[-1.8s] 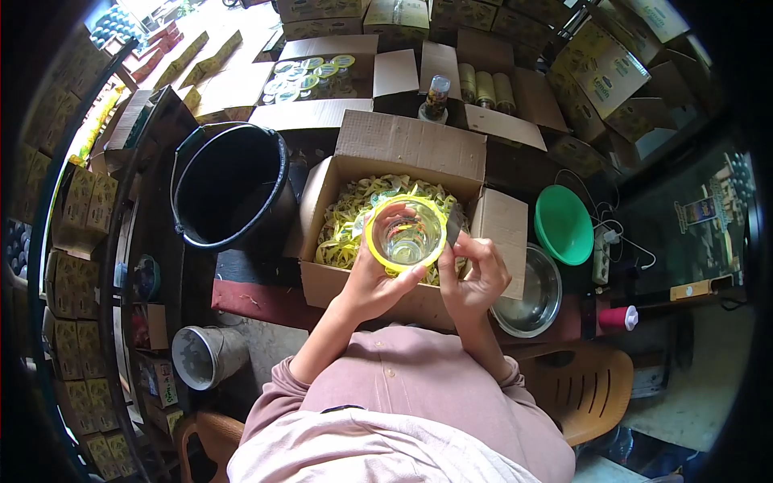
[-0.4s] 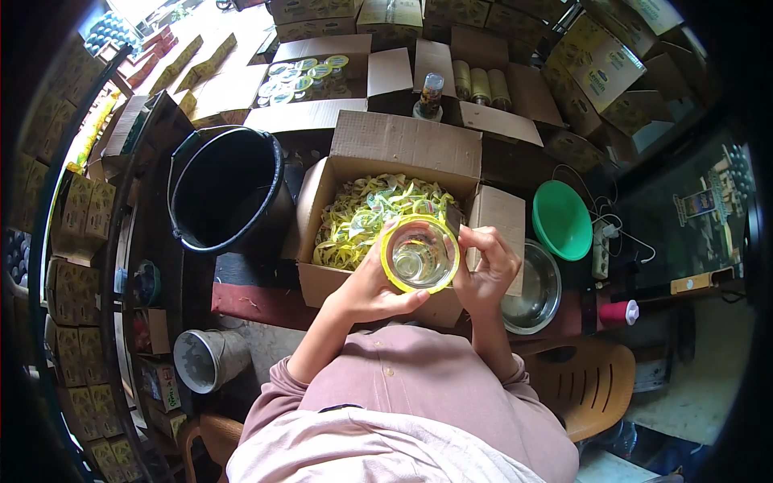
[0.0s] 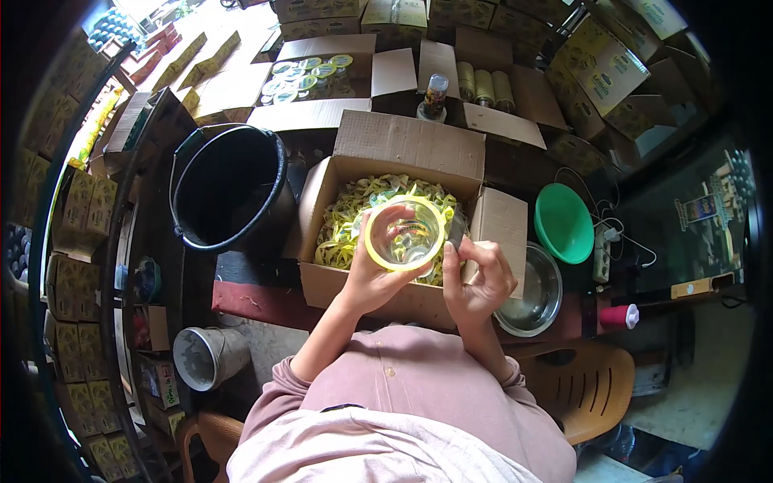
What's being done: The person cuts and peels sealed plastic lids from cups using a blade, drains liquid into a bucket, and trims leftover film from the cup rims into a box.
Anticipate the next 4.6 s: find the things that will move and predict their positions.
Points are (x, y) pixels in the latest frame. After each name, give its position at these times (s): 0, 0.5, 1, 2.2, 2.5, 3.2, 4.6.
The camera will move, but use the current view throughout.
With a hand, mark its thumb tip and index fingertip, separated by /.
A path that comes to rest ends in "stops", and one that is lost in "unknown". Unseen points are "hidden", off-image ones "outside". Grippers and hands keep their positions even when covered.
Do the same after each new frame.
clear plastic cup with yellow rim: (405, 235) (408, 242) (412, 245) (411, 236) (409, 231) (418, 242) (416, 248)
flat metal blade: (457, 232) (454, 234) (465, 224) (460, 224) (457, 231) (464, 215) (460, 224)
left hand: (429, 265)/(401, 204) (433, 271)/(405, 209) (432, 280)/(412, 214) (426, 272)/(407, 210) (424, 266)/(409, 204) (425, 275)/(417, 213) (426, 282)/(422, 223)
right hand: (449, 247)/(459, 242) (444, 250)/(452, 244) (457, 244)/(466, 238) (454, 246)/(467, 232) (448, 251)/(462, 237) (458, 238)/(468, 222) (455, 249)/(464, 231)

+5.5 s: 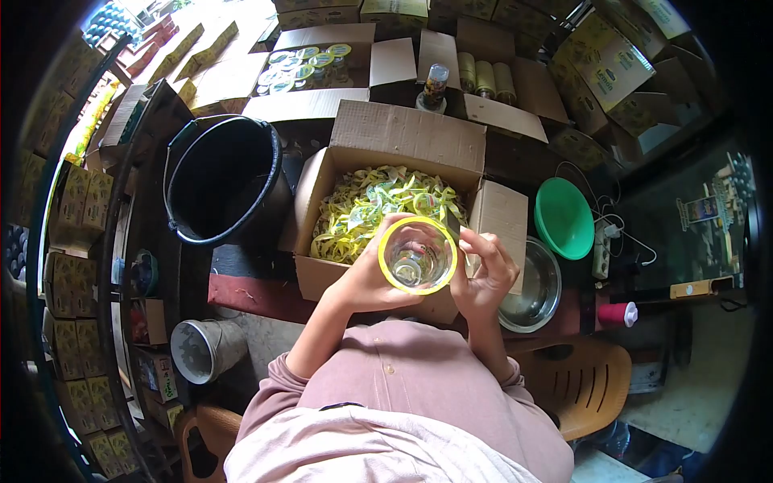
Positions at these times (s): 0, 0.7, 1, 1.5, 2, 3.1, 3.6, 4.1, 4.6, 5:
clear plastic cup with yellow rim: (418, 255) (414, 248) (418, 255) (399, 241) (403, 237) (409, 243) (415, 248) (412, 249) (412, 248) (417, 255)
flat metal blade: (453, 225) (437, 236) (440, 232) (450, 242) (450, 247) (457, 238) (461, 227) (457, 238) (457, 239) (462, 225)
left hand: (429, 291)/(423, 223) (423, 277)/(411, 213) (426, 288)/(424, 224) (421, 277)/(405, 208) (428, 274)/(406, 203) (429, 281)/(415, 212) (427, 289)/(418, 217) (423, 286)/(407, 212) (420, 288)/(405, 211) (423, 291)/(416, 218)
right hand: (451, 246)/(458, 231) (458, 252)/(448, 241) (455, 245)/(451, 231) (444, 258)/(458, 243) (442, 262)/(457, 249) (448, 261)/(460, 246) (455, 253)/(465, 237) (454, 260)/(461, 244) (456, 261)/(461, 245) (460, 253)/(467, 234)

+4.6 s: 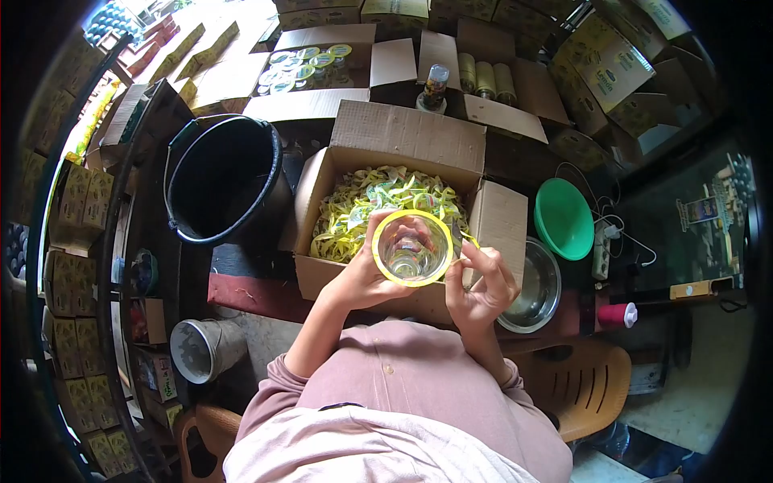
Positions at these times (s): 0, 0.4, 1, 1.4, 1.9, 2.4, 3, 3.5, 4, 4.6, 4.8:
flat metal blade: (457, 238) (462, 224) (453, 231) (455, 226) (460, 218) (456, 230) (457, 232) (460, 234) (460, 228) (456, 233) (457, 226)
left hand: (420, 287)/(405, 210) (422, 290)/(415, 217) (425, 270)/(413, 202) (427, 275)/(418, 211) (430, 277)/(416, 211) (430, 272)/(413, 204) (428, 275)/(410, 210) (430, 273)/(417, 207) (427, 274)/(419, 214) (418, 271)/(413, 216) (422, 279)/(424, 228)
right hand: (455, 260)/(460, 244) (459, 252)/(467, 233) (449, 254)/(458, 233) (453, 251)/(459, 230) (454, 244)/(466, 223) (451, 251)/(462, 234) (450, 252)/(461, 236) (452, 254)/(464, 240) (452, 249)/(464, 232) (451, 254)/(458, 234) (455, 249)/(462, 228)

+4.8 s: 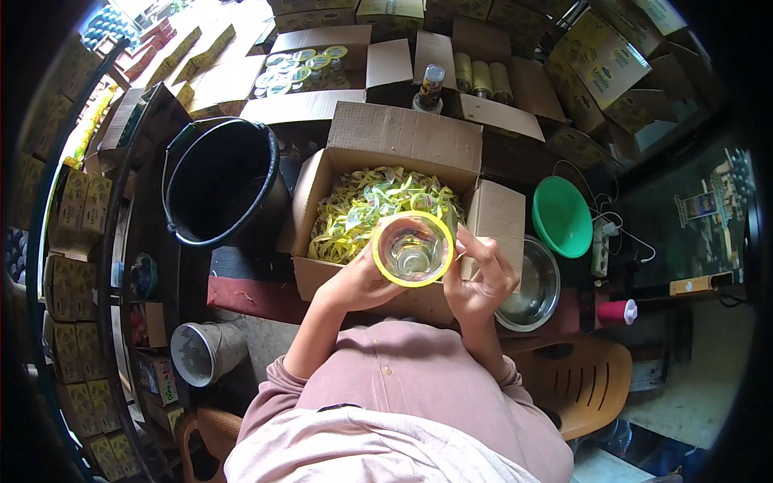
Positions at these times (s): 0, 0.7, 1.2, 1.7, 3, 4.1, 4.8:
clear plastic cup with yellow rim: (413, 249) (410, 246) (404, 243) (405, 246) (389, 244) (331, 261) (268, 255)
flat metal blade: (453, 225) (455, 235) (454, 237) (455, 223) (449, 273) (445, 294) (476, 223)
left hand: (419, 278)/(420, 228) (425, 284)/(419, 219) (421, 284)/(415, 211) (420, 283)/(416, 220) (407, 277)/(385, 201) (346, 290)/(321, 214) (281, 285)/(265, 218)
right hand: (451, 248)/(458, 227) (449, 257)/(458, 240) (449, 258)/(459, 241) (452, 248)/(461, 228) (451, 278)/(459, 226) (447, 291)/(478, 272) (479, 221)/(503, 209)

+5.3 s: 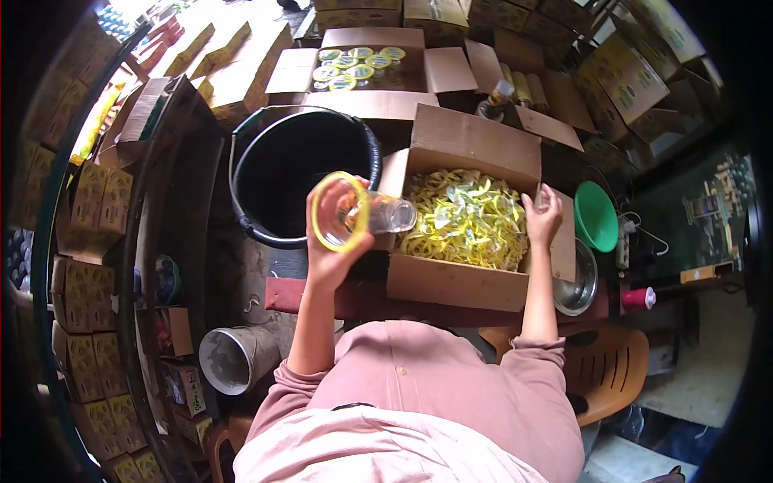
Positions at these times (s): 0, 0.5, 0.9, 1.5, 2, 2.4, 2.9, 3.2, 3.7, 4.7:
clear plastic cup with yellow rim: (360, 214) (316, 173) (343, 184) (521, 74) (505, 94) (510, 97) (561, 89) (516, 66) (499, 90) hidden
flat metal blade: (537, 199) (544, 228) stops
stack of nested printed plastic cups: (494, 103) (494, 103) (494, 103) (494, 103) (489, 105) (493, 108) (541, 90) (502, 76) (486, 104) (502, 144)
left hand: (377, 236)/(339, 177) (289, 189)/(329, 183) (264, 208)/(268, 197) (300, 196)/(287, 187) (300, 198)/(290, 189) (300, 197)/(289, 188) (302, 195)/(288, 187) (300, 192)/(286, 185) (301, 194)/(290, 188) (428, 156)/(422, 142)
right hand: (525, 197)/(543, 186) (335, 187)/(333, 152) (350, 199)/(346, 177) (526, 71)/(539, 68) (482, 104)/(496, 102) (493, 103)/(508, 103) (530, 85)/(539, 85) (491, 75)/(507, 75) (476, 100)/(489, 96) (532, 137)/(505, 131)

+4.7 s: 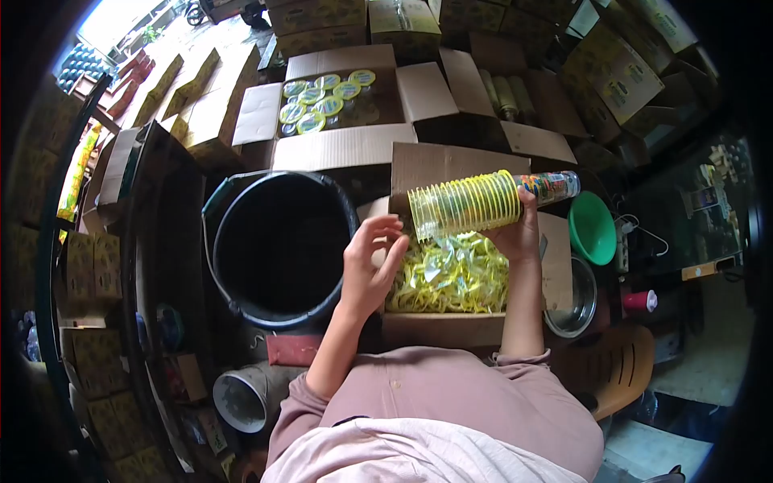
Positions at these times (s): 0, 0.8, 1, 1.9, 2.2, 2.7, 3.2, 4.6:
stack of nested printed plastic cups: (489, 200) (485, 268) (483, 271) (477, 274) (477, 274) (474, 276) stops
left hand: (405, 240)/(396, 223) (400, 295)/(407, 287) (396, 295)/(405, 287) (406, 291)/(398, 278) (407, 297)/(412, 286) (417, 298)/(412, 287) (421, 296)/(416, 287) (435, 300)/(426, 291)
right hand: (523, 189)/(491, 180) (521, 257)/(489, 241) (520, 258)/(488, 243) (514, 262)/(479, 243) (511, 263)/(476, 245) (507, 267)/(477, 244) (505, 269)/(476, 245) (497, 273)/(470, 251)

